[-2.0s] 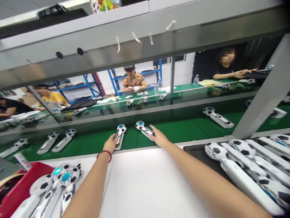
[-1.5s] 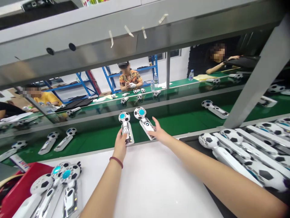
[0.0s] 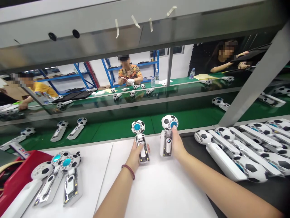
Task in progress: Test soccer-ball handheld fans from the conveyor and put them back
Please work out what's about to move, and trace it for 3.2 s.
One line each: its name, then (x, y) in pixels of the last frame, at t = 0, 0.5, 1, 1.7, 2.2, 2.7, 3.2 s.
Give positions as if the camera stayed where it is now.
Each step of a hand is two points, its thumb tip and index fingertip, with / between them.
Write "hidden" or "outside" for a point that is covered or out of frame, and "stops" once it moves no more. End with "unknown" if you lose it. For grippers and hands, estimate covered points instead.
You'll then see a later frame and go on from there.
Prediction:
soccer-ball handheld fan: (168, 136) (163, 134) (161, 134) stops
left hand: (144, 142)/(142, 140) (147, 147)/(143, 140) (149, 149)/(145, 140) (149, 148)/(145, 138) (147, 147)/(143, 139) (148, 150)/(144, 139) (148, 150)/(144, 139)
right hand: (171, 126)/(164, 131) (160, 134)/(161, 133) (160, 140)/(160, 133) (159, 142)/(159, 131) (159, 143)/(158, 133) (159, 144)/(159, 132) (160, 143)/(159, 131)

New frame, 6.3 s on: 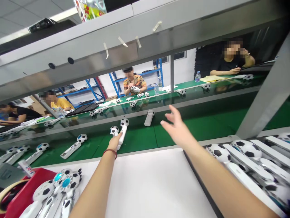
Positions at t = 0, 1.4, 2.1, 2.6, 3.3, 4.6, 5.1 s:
soccer-ball handheld fan: (114, 133) hidden (129, 154) (129, 153) (141, 205) (127, 215) (127, 215)
soccer-ball handheld fan: (122, 133) (150, 144) (153, 150) (152, 148) (155, 150) (155, 162) (154, 162)
right hand: (160, 122)/(169, 106) (148, 146)/(152, 131) (150, 141)/(154, 130) (150, 147)/(152, 132) (153, 141)/(157, 128) (146, 137)/(152, 126) (147, 139)/(153, 126)

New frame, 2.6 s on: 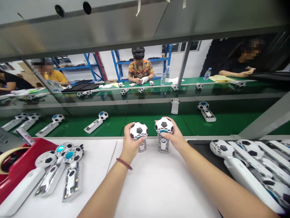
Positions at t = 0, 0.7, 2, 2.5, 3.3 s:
soccer-ball handheld fan: (140, 136) (148, 182) (150, 191) stops
soccer-ball handheld fan: (164, 134) (166, 136) (173, 147) stops
left hand: (145, 136)/(134, 124) (156, 152)/(157, 152) (182, 157)/(178, 142) (183, 159)/(177, 142) (185, 170)/(176, 141)
right hand: (161, 133)/(163, 119) (164, 128)/(168, 116) (172, 121)/(173, 111) (175, 122)/(176, 111) (183, 122)/(164, 121)

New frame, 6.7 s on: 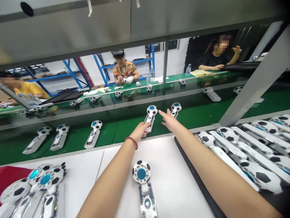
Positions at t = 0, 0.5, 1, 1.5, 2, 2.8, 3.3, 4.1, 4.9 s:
soccer-ball handheld fan: (150, 118) (158, 121) (153, 121) (156, 138) (151, 147) (148, 139) (147, 137) stops
soccer-ball handheld fan: (93, 134) (93, 134) (99, 140) (112, 152) (89, 175) (105, 150) (112, 146) stops
left hand: (151, 123)/(150, 127) (99, 122)/(95, 122) unknown
right hand: (159, 111)/(163, 109) (162, 107)/(154, 114) (156, 112)/(153, 114) (158, 122)/(155, 123) (156, 139)/(152, 129) (151, 140)/(152, 135) (152, 145)/(151, 132) stops

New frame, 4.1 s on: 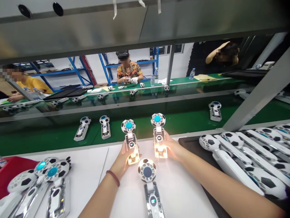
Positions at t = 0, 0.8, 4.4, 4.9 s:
soccer-ball handheld fan: (159, 136) (160, 135) hidden outside
soccer-ball handheld fan: (131, 142) (131, 141) (104, 123) (103, 111)
left hand: (136, 147)/(133, 141) (136, 148)/(132, 140) (109, 119)/(100, 112) (214, 172)/(198, 131)

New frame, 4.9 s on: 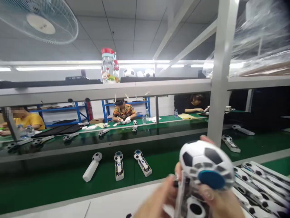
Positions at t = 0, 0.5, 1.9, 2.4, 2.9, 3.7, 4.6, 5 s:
soccer-ball handheld fan: (199, 188) (189, 156) (159, 75) (159, 75) (159, 75) hidden hidden hidden
soccer-ball handheld fan: (143, 162) (143, 162) (143, 162) (158, 160) (138, 169) (139, 176) (137, 177) (138, 173)
soccer-ball handheld fan: (119, 165) (119, 165) hidden (132, 163) (87, 175) (119, 185) (118, 183) (118, 183)

